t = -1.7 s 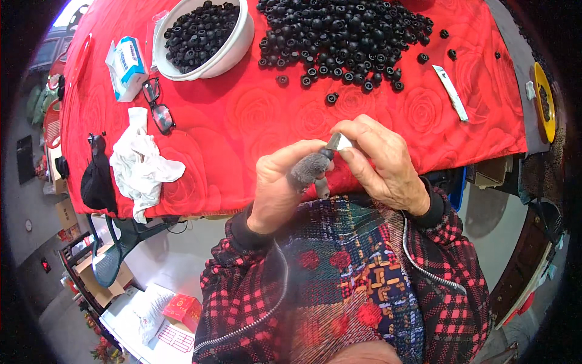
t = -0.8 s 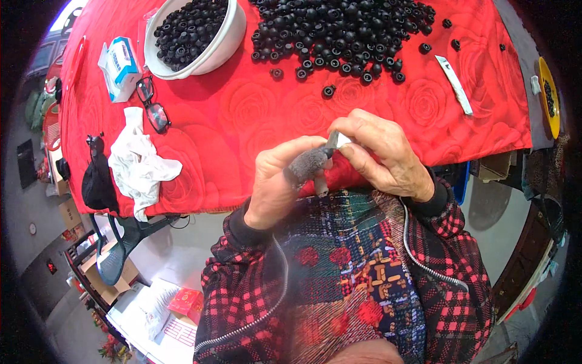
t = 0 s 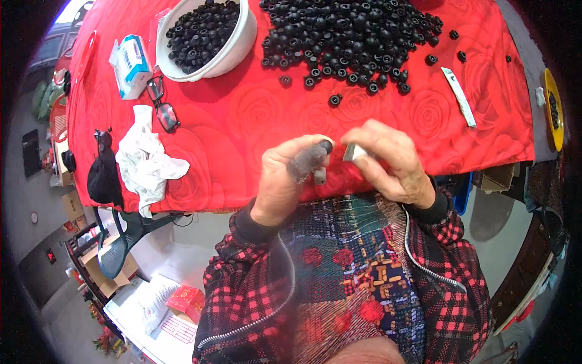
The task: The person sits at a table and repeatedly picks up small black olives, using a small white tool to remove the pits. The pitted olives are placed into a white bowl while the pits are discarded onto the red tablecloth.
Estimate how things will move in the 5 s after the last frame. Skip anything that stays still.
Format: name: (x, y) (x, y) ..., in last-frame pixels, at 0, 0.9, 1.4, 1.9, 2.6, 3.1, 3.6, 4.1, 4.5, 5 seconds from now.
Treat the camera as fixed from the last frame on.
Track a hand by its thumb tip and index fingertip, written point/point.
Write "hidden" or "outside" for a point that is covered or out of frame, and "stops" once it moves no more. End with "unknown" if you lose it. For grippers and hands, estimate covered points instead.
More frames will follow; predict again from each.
small white-handled knife: (355, 152) (346, 176) (366, 137) (368, 136) (365, 153) (367, 169) (355, 192) (361, 203) (367, 161) (345, 152)
black olive-like piece: (335, 100) (335, 100) (335, 100) (337, 99) (341, 157) (331, 160) (330, 178) (334, 180) (331, 165) (331, 164)
left hand: (314, 148)/(326, 142) (310, 149)/(328, 147) (173, 52)/(160, 34) (339, 106)/(335, 93) (325, 152)/(336, 162) (322, 162)/(332, 158) (325, 170)/(336, 173) (324, 168)/(340, 171) (327, 175)/(336, 159) (324, 175)/(335, 155)
right hand: (355, 166)/(349, 146) (343, 166)/(338, 151) (363, 138)/(364, 122) (364, 139)/(365, 120) (346, 163)/(344, 147) (339, 171)/(337, 155) (333, 188)/(326, 164) (336, 189)/(333, 167) (362, 172)/(354, 146) (348, 165)/(347, 143)

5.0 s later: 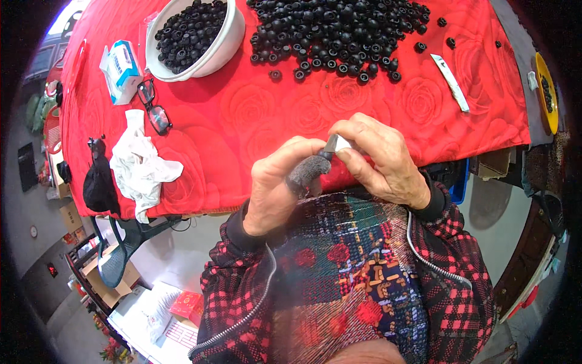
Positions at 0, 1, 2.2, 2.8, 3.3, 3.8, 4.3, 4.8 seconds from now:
black olive-like piece: (325, 156) (325, 153) (326, 146) (328, 148) (329, 149) (328, 148) (319, 140) (323, 140)
left hand: (318, 168)/(328, 147) (309, 151)/(321, 138) (314, 152)/(327, 144) (317, 154)/(330, 145) (314, 156)/(329, 143) (315, 154)/(330, 143) (311, 148)/(322, 141) (308, 140)/(326, 134)
right hand: (342, 156)/(339, 134) (344, 165)/(337, 150) (340, 145)/(333, 131) (344, 144)/(336, 130) (342, 145)/(334, 130) (344, 144)/(336, 129) (346, 158)/(337, 144) (336, 148)/(329, 127)

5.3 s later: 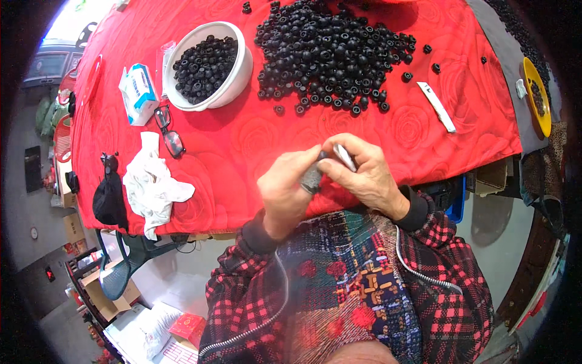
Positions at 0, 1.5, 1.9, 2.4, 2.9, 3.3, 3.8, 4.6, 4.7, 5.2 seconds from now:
small white-handled knife: (344, 157) (348, 120) (344, 122) (344, 121) (344, 121) (342, 124) (343, 126) (336, 146) (337, 147) (336, 156)
black olive-like piece: (322, 157) (316, 155) (318, 134) (324, 130) (321, 131) (317, 139) (319, 140) (325, 153) stops
left hand: (315, 166)/(316, 146) (306, 156)/(315, 146) (313, 144)/(316, 121) (324, 141)/(323, 121) (317, 141)/(319, 124) (312, 142)/(316, 132) (312, 145)/(319, 134) (311, 157)/(324, 144) stops
right hand: (323, 165)/(324, 150) (346, 127)/(346, 117) (344, 127)/(342, 118) (345, 127)/(343, 119) (344, 129)/(342, 118) (345, 132)/(341, 120) (343, 134)/(340, 121) (342, 157)/(334, 140) (342, 159)/(334, 142) (342, 163)/(332, 150)

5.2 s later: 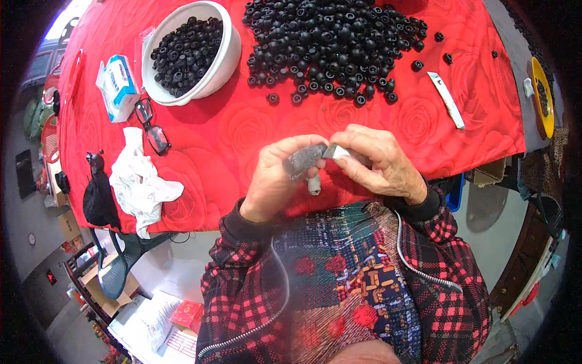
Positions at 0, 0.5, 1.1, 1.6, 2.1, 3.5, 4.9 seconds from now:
small white-handled knife: (337, 152) (339, 164) (344, 138) (352, 142) (347, 178) (337, 167) (336, 154)
black olive-like piece: (272, 98) (272, 98) (272, 98) (284, 111) (324, 178) (327, 177) (319, 167)
left hand: (310, 151)/(323, 141) (314, 153)/(329, 153) (215, 92)/(206, 82) (284, 123)/(289, 107) (309, 170)/(327, 176) (320, 189)/(331, 171) (313, 181)/(319, 161)
right hand: (344, 159)/(333, 145) (334, 164)/(330, 148) (335, 145)/(337, 127) (336, 152)/(337, 130) (331, 188)/(321, 167) (340, 172)/(332, 160) (339, 161)/(332, 153)

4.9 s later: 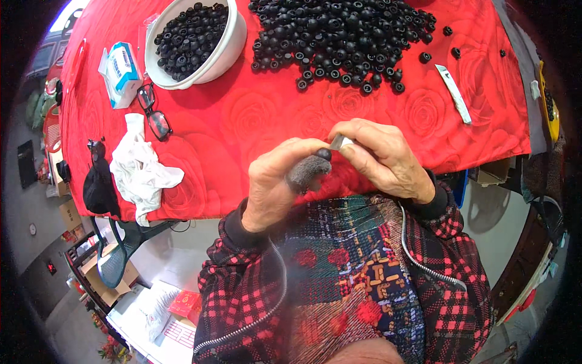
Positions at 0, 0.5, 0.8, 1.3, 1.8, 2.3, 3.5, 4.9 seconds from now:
small white-handled knife: (342, 142) (354, 155) (352, 188) (361, 168) (337, 152) (338, 150) (344, 141) (343, 161)
black olive-like piece: (324, 155) (328, 154) (329, 182) (321, 162) (324, 166) (327, 162) (328, 154) (319, 148)
left hand: (317, 169)/(324, 148) (311, 164)/(318, 151) (316, 168)/(330, 180) (309, 168)/(326, 157) (309, 171)/(325, 158) (314, 169)/(328, 154) (320, 163)/(330, 150) (310, 153)/(322, 144)
right hand: (345, 149)/(338, 140) (325, 169)/(324, 150) (334, 200)/(317, 169) (347, 176)/(341, 151) (343, 157)/(337, 148) (343, 157)/(337, 146) (347, 148)/(341, 140) (352, 172)/(344, 166)

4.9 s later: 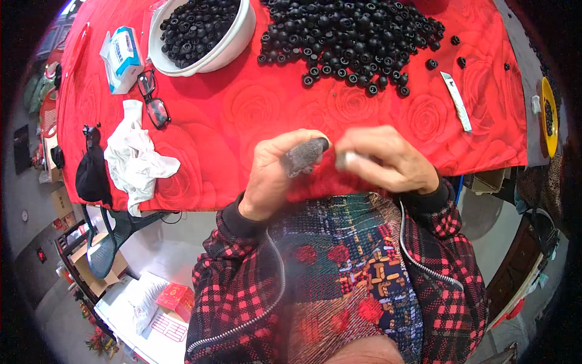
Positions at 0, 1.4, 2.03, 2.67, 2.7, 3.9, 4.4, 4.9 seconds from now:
small white-handled knife: (346, 159) (355, 145) (357, 143) (359, 167) (359, 170) (373, 190) (350, 144) (347, 145)
black olive-like piece: (307, 81) (307, 81) (318, 96) (334, 169) (334, 174) (335, 151) stops
left hand: (313, 149)/(325, 141) (159, 41)/(146, 30) (320, 103)/(316, 93) (321, 165)/(334, 164) (320, 173)/(333, 170) (324, 159)/(338, 148) stops
right hand: (355, 170)/(346, 164) (341, 138)/(347, 133) (345, 140)/(347, 130) (337, 178)/(334, 162) (338, 184)/(334, 168) (345, 175)/(349, 153) (355, 150)/(346, 143) (352, 152)/(345, 144)

